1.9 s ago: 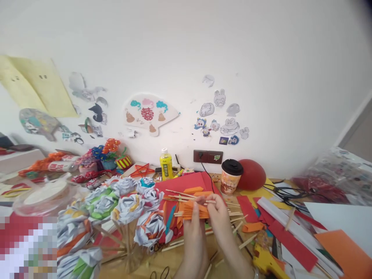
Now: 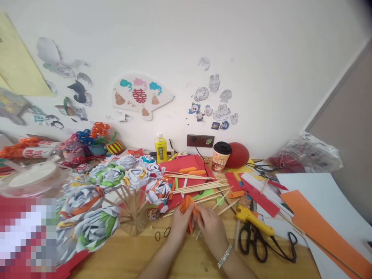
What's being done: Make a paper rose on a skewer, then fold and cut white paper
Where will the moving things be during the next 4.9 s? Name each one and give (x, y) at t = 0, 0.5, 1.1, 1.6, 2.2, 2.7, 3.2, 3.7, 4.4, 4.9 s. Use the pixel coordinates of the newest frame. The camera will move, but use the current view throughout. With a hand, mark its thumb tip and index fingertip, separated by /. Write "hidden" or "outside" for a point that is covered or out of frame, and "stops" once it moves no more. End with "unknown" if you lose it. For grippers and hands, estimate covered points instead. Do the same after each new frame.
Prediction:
bundle of folded orange paper strips: (188, 212) (187, 211) (190, 210) (193, 213) (188, 210) (184, 210) (178, 207) stops
folded orange paper strip: (196, 172) (196, 172) (196, 172) (196, 172) (196, 172) (196, 172) (196, 172) (196, 171) (188, 201) (188, 205)
right hand: (199, 213)/(194, 208) (196, 216)/(189, 209) (198, 210)/(195, 209) (198, 210)/(194, 209) (194, 216)/(190, 208) (188, 221)/(187, 205) (188, 203)/(188, 203) (199, 172)/(200, 173) (189, 207)/(187, 209) (187, 209)/(188, 213)

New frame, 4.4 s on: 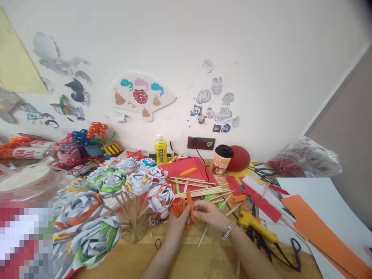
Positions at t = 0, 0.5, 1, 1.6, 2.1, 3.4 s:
bundle of folded orange paper strips: (181, 211) (182, 211) (177, 209) (180, 212) (178, 208) (198, 238)
folded orange paper strip: (191, 206) (191, 211) (192, 202) (187, 213) hidden hidden
left hand: (192, 204)/(188, 214) (191, 204)/(188, 217) (184, 199)/(184, 213) (185, 203)/(188, 203) (184, 202)/(187, 201) (202, 224)/(209, 243)
right hand: (192, 213)/(190, 215) (190, 215)/(190, 219) (194, 208)/(190, 208) (193, 215)/(189, 204) (186, 218)/(183, 204) (195, 223)/(188, 225)

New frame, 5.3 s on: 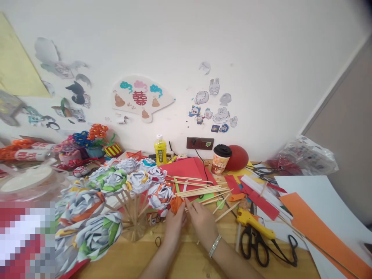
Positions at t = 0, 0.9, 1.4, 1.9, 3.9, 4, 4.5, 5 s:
folded orange paper strip: hidden hidden hidden hidden (168, 183) (170, 181) (182, 204) (183, 203)
left hand: (186, 200)/(182, 213) (184, 202)/(187, 202) (177, 199)/(182, 206) (182, 204)/(185, 217) (175, 200)/(179, 212) (173, 199)/(178, 211) (179, 201)/(182, 199) (180, 200)/(186, 205)
right hand: (192, 210)/(185, 198) (187, 215)/(183, 207) (190, 209)/(185, 210) (169, 184)/(171, 184) (168, 185)/(168, 184) (173, 186)/(174, 184) (183, 205)/(183, 205) (183, 204)/(184, 204)

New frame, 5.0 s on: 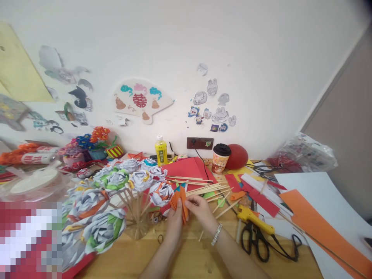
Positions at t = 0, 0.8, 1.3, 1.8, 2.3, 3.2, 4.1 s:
bundle of folded orange paper strips: (178, 203) (182, 204) (187, 208) (185, 208) (191, 214) (192, 216) (192, 218)
folded orange paper strip: (184, 201) (191, 203) (190, 208) (195, 211) (195, 216) hidden hidden
left hand: (181, 199)/(187, 203) (188, 199)/(188, 214) (190, 201)/(192, 211) (189, 199)/(192, 208) (195, 206)/(196, 211) (203, 213)/(201, 217) (203, 221)/(201, 221)
right hand: (184, 202)/(185, 203) (189, 198)/(191, 199) (188, 204)/(189, 191) (196, 197)/(197, 193) (193, 204)/(190, 191) (185, 210)/(183, 207) (186, 206)/(185, 211)

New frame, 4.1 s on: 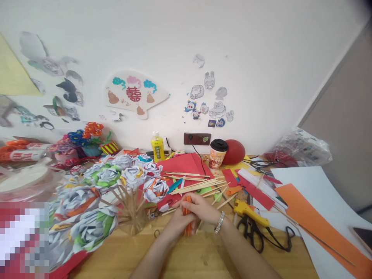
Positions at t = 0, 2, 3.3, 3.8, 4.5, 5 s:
bundle of folded orange paper strips: (188, 213) (177, 206) (199, 220) (205, 216) (206, 204) (186, 174)
left hand: (199, 216)/(197, 216) (176, 196)/(180, 201) (205, 232)/(210, 218) (210, 223)/(213, 216) (203, 204)/(205, 203) (187, 178)/(183, 176)
right hand: (181, 202)/(181, 207) (182, 206)/(183, 210) (196, 209)/(189, 214) (208, 197)/(200, 207) (211, 192)/(207, 196) (208, 193)/(207, 193)

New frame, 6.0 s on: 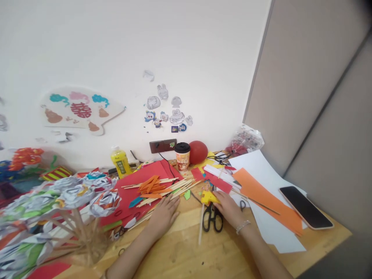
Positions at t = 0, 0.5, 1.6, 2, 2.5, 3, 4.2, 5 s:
yellow hot glue gun: (210, 198) (230, 173) (209, 174) stops
long orange paper sheets: (266, 199) (266, 199) (273, 202) (269, 205) (260, 212) (250, 234) (217, 276) (175, 232)
long white paper sheets: (269, 226) (269, 226) (269, 226) (280, 230) (274, 259) outside hidden (170, 263)
left hand: (180, 212)/(182, 200) (177, 227)/(181, 208) (210, 262)/(217, 234) (197, 262)/(198, 233) (201, 265)/(199, 234) outside/(229, 250) (167, 264)/(180, 207) (175, 216)/(170, 201)
right hand: (215, 202)/(210, 192) (227, 179)/(223, 176) (241, 190)/(241, 181) (250, 206)/(247, 202) (256, 206)/(261, 202) (251, 222)/(253, 208) unknown

